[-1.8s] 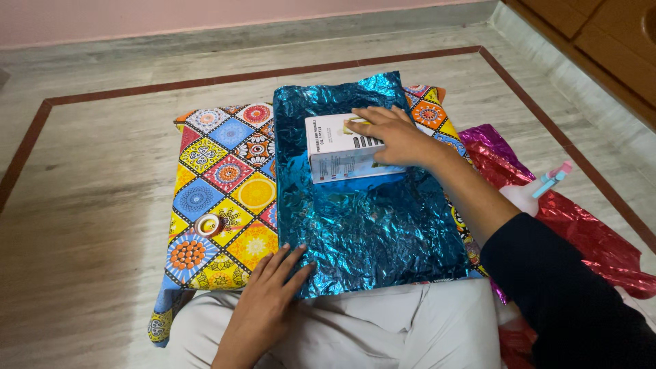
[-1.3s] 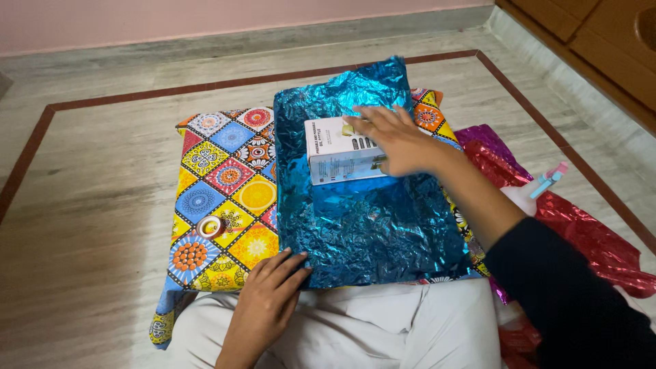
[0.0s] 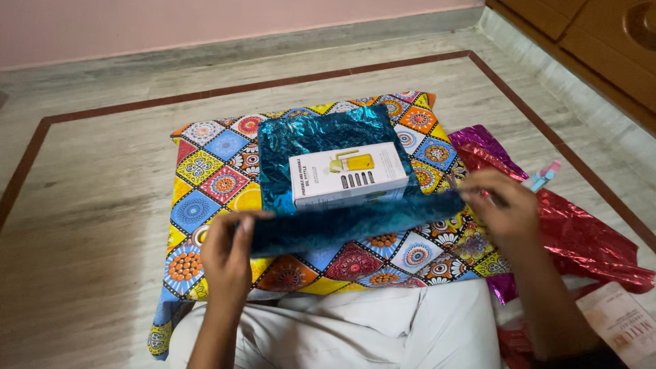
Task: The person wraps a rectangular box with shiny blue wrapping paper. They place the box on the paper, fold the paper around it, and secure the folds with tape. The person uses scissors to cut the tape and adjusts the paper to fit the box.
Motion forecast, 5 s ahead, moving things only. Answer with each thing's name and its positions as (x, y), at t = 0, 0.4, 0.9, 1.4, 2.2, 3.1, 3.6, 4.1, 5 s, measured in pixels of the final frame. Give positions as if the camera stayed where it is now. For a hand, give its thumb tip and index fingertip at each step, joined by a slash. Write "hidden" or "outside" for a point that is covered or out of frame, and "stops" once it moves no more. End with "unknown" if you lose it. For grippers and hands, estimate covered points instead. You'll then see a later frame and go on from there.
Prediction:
shiny blue wrapping paper: (343, 210) (345, 174) (352, 169) (347, 164) (342, 168) (338, 163) (331, 163) (348, 154) (343, 164)
left hand: (248, 220)/(254, 221) (249, 147)/(252, 155) (280, 143)/(278, 125) (342, 157)/(331, 153) (336, 146)/(326, 161) (347, 157)/(336, 155) (349, 157)/(343, 148) (350, 158)/(346, 145) (340, 155)/(334, 150)
right hand: (467, 198)/(466, 188) (427, 133)/(427, 126) (409, 138)/(409, 129) (407, 140)/(409, 132) (356, 154)/(368, 157) (330, 116)/(322, 101) (330, 129)/(329, 112) (337, 109)/(344, 92) (355, 141)/(350, 133)

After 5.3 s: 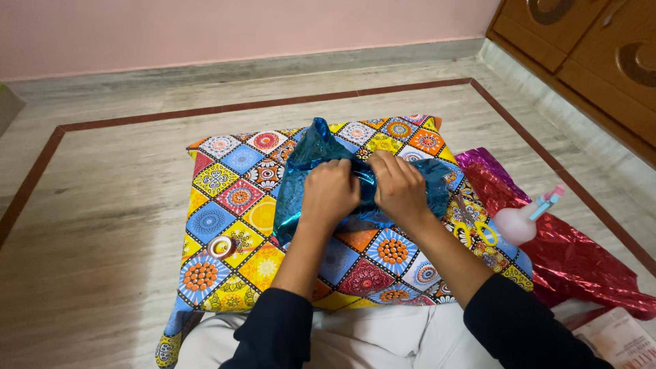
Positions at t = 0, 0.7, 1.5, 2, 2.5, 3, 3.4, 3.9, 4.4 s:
shiny blue wrapping paper: (361, 182) (355, 185) (355, 191) (360, 188) (361, 192) (362, 196) (357, 196) stops
left hand: (354, 174)/(347, 175) (293, 151)/(292, 145) (319, 205)/(332, 185) (329, 207)/(330, 202) (347, 211)/(352, 187) (348, 210)/(352, 193) (346, 205)/(349, 193) stops
right hand: (381, 172)/(373, 158) (388, 170)/(380, 158) (378, 183)/(369, 178) (379, 208)/(382, 194) (385, 200)/(383, 195) (399, 208)/(396, 189) (539, 246)/(534, 231) (494, 270)/(499, 266) (491, 270)/(494, 264)

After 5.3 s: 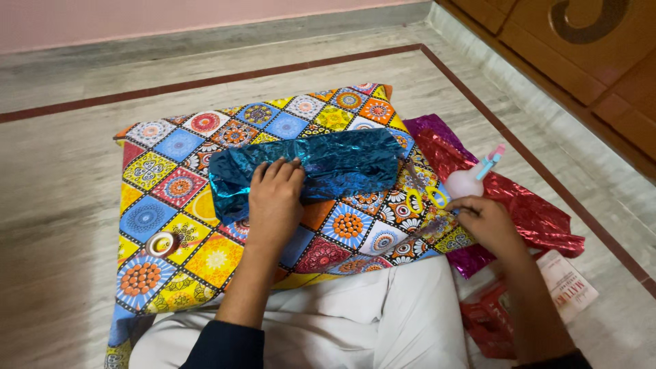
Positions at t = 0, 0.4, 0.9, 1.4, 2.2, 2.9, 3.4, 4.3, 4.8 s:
strip of clear tape: (444, 212) (437, 203) (435, 193) (398, 164) (325, 162) (321, 169) stops
left hand: (292, 184)/(300, 167) (292, 187)/(301, 168) (293, 188)/(301, 170) (301, 188)/(312, 165) (304, 187)/(305, 165) (307, 184)/(318, 163) (308, 186)/(317, 166) stops
right hand: (460, 217)/(450, 208) (459, 203)/(441, 202) (447, 188)/(437, 189) (414, 161)/(398, 158) (335, 163)/(331, 151) (332, 176)/(334, 162) (336, 185)/(335, 167) (333, 196)/(327, 174) (335, 201)/(327, 172)

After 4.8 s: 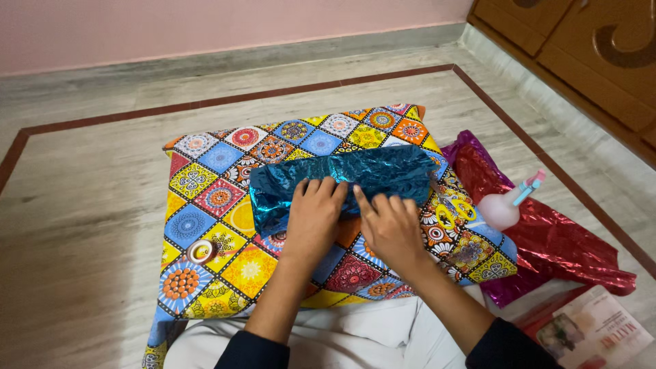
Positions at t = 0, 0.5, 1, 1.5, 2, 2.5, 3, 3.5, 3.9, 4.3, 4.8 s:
strip of clear tape: hidden hidden hidden hidden (468, 254) (471, 253) (482, 236) (440, 199) (312, 200) (301, 204) (304, 205)
left hand: (338, 205)/(345, 184) (314, 210)/(317, 184) (302, 221)/(299, 190) (299, 212)/(299, 195) (300, 211)/(300, 195) (296, 212)/(298, 196) (291, 211)/(288, 201) (299, 231)/(290, 205) (290, 219)/(291, 208) (288, 217)/(291, 204) (294, 219)/(303, 194)
right hand: (366, 220)/(358, 191) (368, 212)/(363, 181) (475, 204)/(461, 176) (484, 244)/(480, 234) (469, 263)/(471, 259) (470, 261)/(475, 252) (493, 240)/(499, 231) (452, 208)/(450, 197) (326, 208)/(319, 194) (317, 210)/(310, 198) (320, 212)/(320, 195)

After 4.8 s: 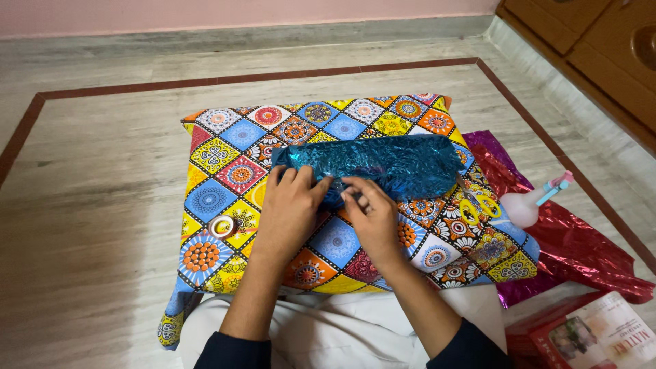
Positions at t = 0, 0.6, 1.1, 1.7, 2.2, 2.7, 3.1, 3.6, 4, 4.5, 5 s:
small red and white tape roll: (222, 228) (222, 228) (222, 228) (223, 227) (277, 222) (361, 236) (372, 247) (382, 254) stops
left hand: (319, 201)/(330, 177) (320, 198)/(331, 175) (317, 201)/(325, 178) (240, 248)/(216, 227) (280, 238)/(277, 228) (355, 256)/(345, 232) (364, 246)/(367, 231) (360, 262)/(377, 235) (376, 260)/(382, 229) (377, 255)/(376, 236) (376, 252)/(376, 235)
right hand: (344, 196)/(345, 180) (343, 197)/(360, 195) (340, 188)/(361, 187) (359, 218)/(368, 208) (357, 234)/(356, 224) (373, 249)/(361, 242) (385, 263)/(374, 260) (398, 268)/(384, 275) (400, 256)/(388, 260) (397, 258)/(389, 257) (404, 260)/(387, 258)

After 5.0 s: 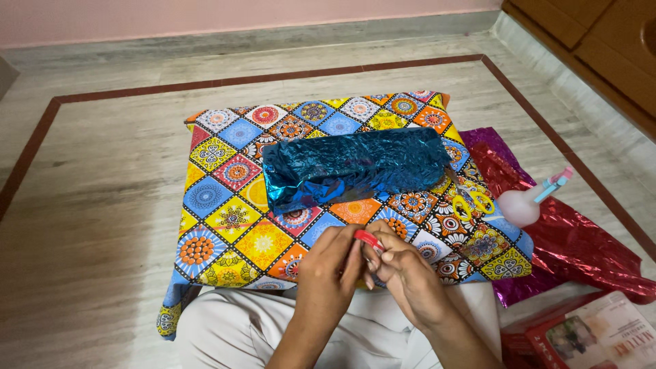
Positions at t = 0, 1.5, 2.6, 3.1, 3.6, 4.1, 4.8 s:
small red and white tape roll: (369, 242) (371, 242) (373, 243) (374, 245) (377, 247) stops
left hand: (359, 244)/(359, 227) (361, 245)/(362, 226) (381, 271)/(364, 220) (361, 260)/(369, 225) (368, 268)/(369, 229) (362, 264)/(376, 232) (359, 268)/(380, 239)
right hand: (386, 251)/(370, 250) (391, 252)/(375, 255) (385, 254)/(374, 259) (382, 264)/(372, 268) (386, 259)/(382, 275) (391, 257)/(387, 265) (387, 253)/(375, 256)

